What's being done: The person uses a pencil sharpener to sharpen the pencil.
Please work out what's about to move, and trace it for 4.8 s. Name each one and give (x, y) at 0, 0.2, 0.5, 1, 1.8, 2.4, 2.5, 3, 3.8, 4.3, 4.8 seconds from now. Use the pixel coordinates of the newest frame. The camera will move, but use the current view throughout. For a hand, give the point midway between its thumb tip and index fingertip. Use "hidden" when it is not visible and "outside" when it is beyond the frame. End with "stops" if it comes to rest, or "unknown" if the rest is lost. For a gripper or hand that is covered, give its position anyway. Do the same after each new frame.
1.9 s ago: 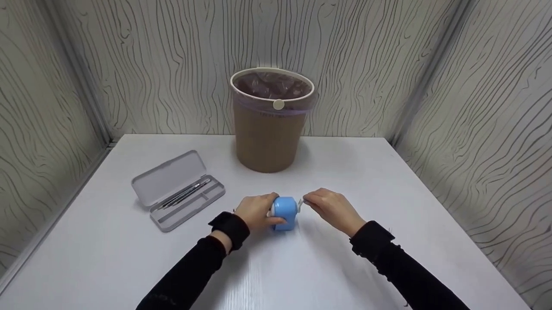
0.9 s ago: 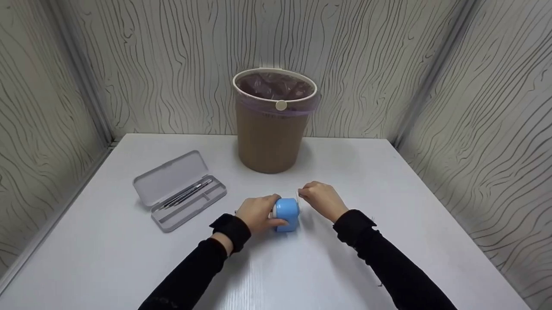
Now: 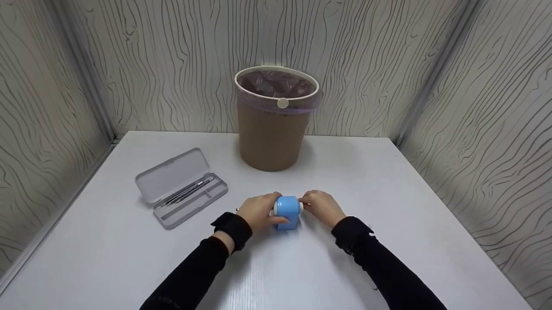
right hand: (307, 212) (309, 216) (310, 220) (310, 226) (313, 235) (315, 230) (315, 229) (315, 225) (315, 215) (314, 204) (310, 200)

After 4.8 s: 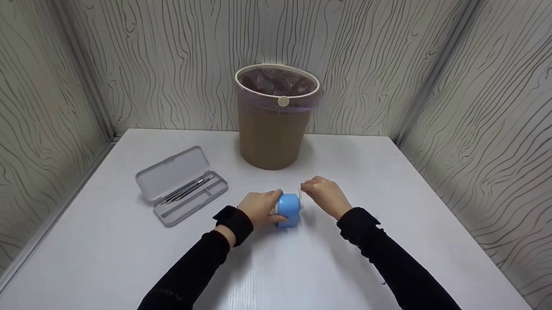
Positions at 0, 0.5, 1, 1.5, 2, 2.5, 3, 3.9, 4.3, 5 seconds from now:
right hand: (310, 199) (307, 199) (306, 204) (311, 217) (310, 222) (310, 229) (313, 231) (315, 220) (314, 214) (311, 199)

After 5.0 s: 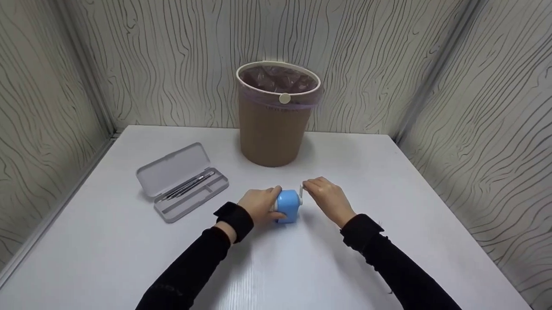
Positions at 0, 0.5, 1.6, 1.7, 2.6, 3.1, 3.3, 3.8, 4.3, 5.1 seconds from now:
right hand: (311, 196) (307, 192) (303, 194) (303, 194) (305, 219) (307, 224) (308, 224) (310, 222) (311, 204) (305, 190)

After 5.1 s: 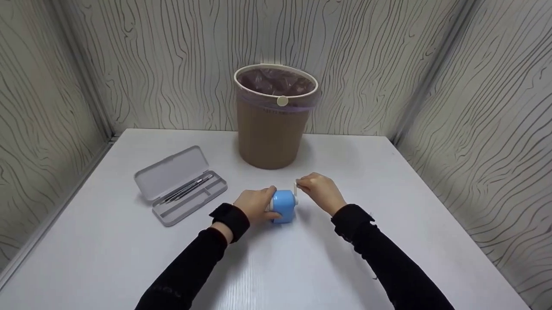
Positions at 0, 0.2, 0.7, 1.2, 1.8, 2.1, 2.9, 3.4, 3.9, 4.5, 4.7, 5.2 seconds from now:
right hand: (303, 192) (302, 192) (301, 197) (305, 213) (305, 223) (306, 226) (309, 224) (309, 208) (308, 197) (304, 193) (303, 194) (305, 209)

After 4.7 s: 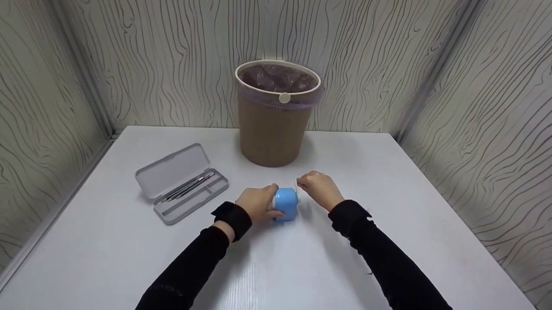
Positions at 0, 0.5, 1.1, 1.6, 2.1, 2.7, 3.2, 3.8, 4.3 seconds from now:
right hand: (305, 192) (307, 208) (307, 219) (309, 225) (312, 223) (313, 203) (310, 195) (305, 193) (307, 206)

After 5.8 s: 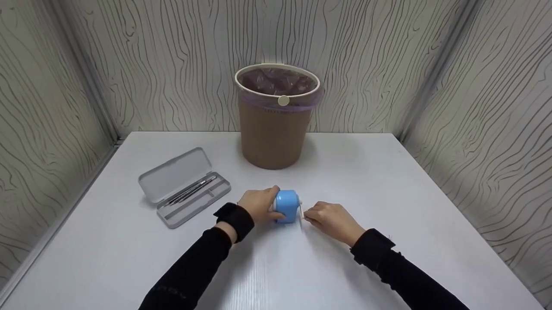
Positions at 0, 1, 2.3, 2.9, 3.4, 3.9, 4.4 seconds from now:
right hand: (313, 227) (311, 197) (308, 208) (310, 223) (313, 227) (315, 218) (315, 211)

